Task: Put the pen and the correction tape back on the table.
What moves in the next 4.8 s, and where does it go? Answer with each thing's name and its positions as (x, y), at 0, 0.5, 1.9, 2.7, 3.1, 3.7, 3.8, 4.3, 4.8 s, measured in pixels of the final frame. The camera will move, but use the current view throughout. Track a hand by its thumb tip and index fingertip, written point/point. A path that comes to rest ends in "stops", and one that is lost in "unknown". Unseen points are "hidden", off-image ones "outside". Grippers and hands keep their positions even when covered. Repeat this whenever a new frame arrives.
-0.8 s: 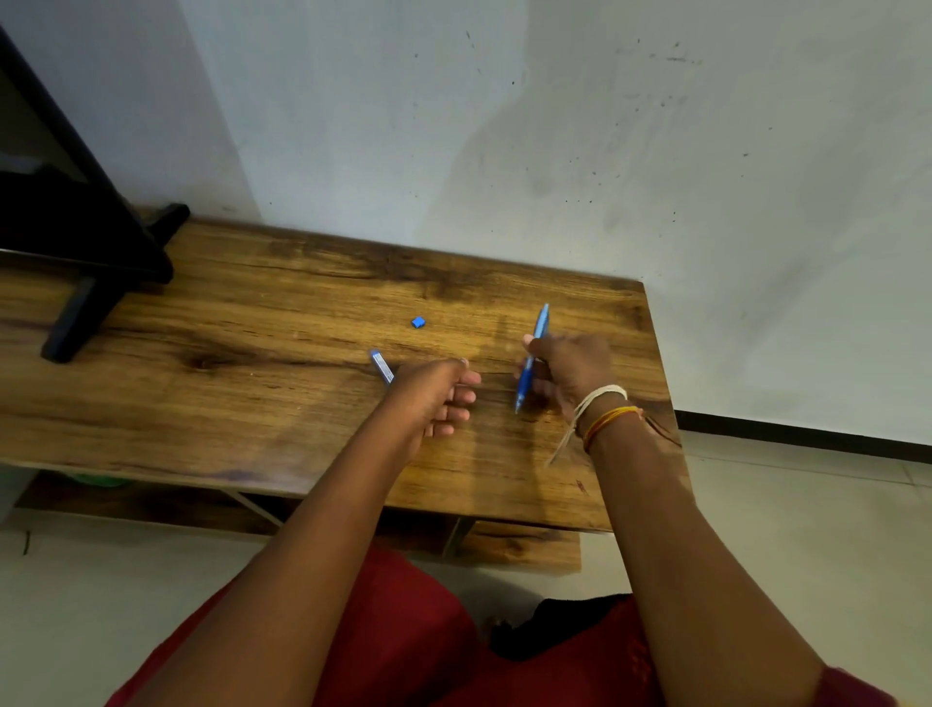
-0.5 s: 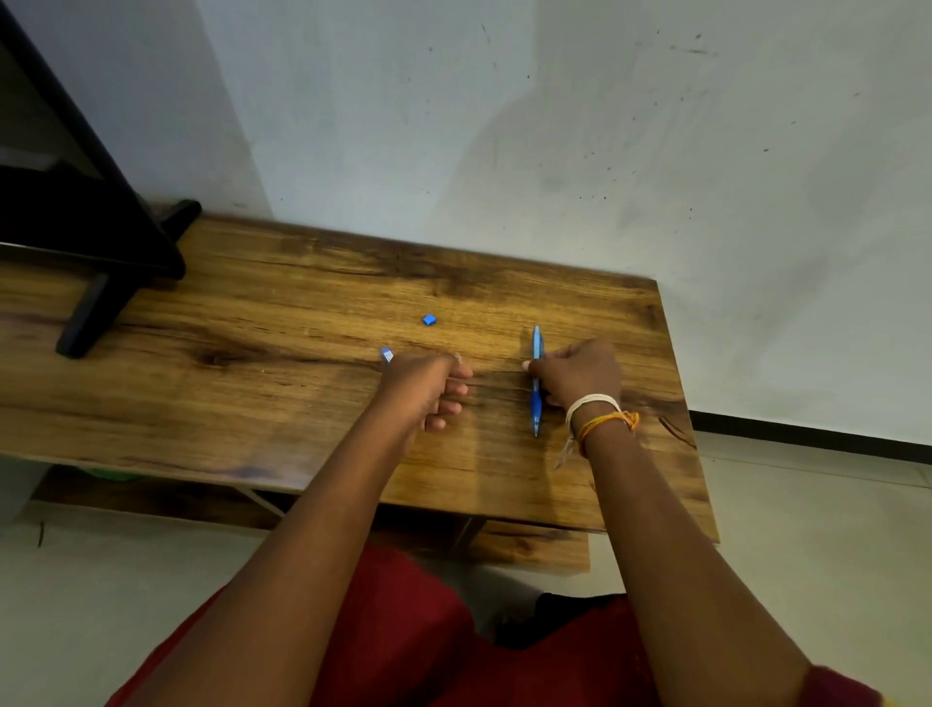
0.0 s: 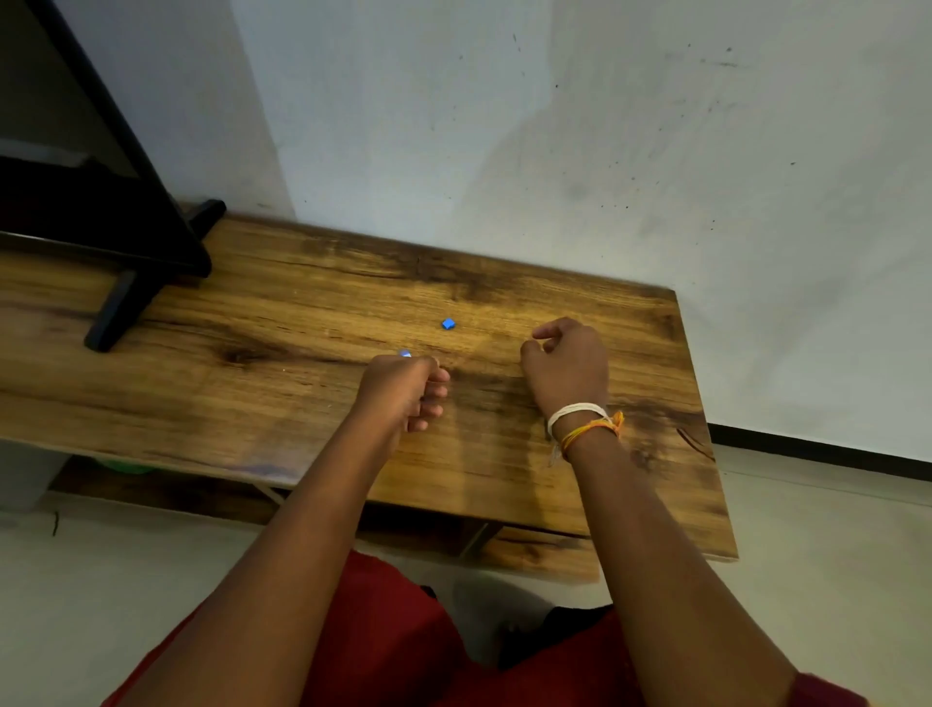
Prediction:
blue pen: (551, 393) (543, 399) (543, 399) (543, 399) (543, 399) (549, 388) (549, 388) (538, 378) (538, 378)
slim blue case with white label: (405, 354) (416, 375) (462, 339) (467, 339) (486, 349) (507, 374) stops
small blue cap: (449, 324) (442, 324) (486, 326) (490, 331) (498, 331) (509, 346) stops
left hand: (432, 364)/(450, 378) (397, 361)/(414, 343) (453, 343)/(454, 335) (457, 342)/(457, 332) (483, 357)/(481, 357) (514, 369)/(506, 377) (515, 364)/(511, 380) (508, 363)/(504, 373) (484, 363)/(484, 334)
right hand: (530, 340)/(530, 336) (463, 350)/(447, 312) (493, 325)/(486, 317) (496, 329)/(489, 321) (504, 330)/(497, 321) (533, 381)/(559, 386) (536, 382)/(555, 386) (543, 358)/(548, 383) (559, 368)/(559, 378)

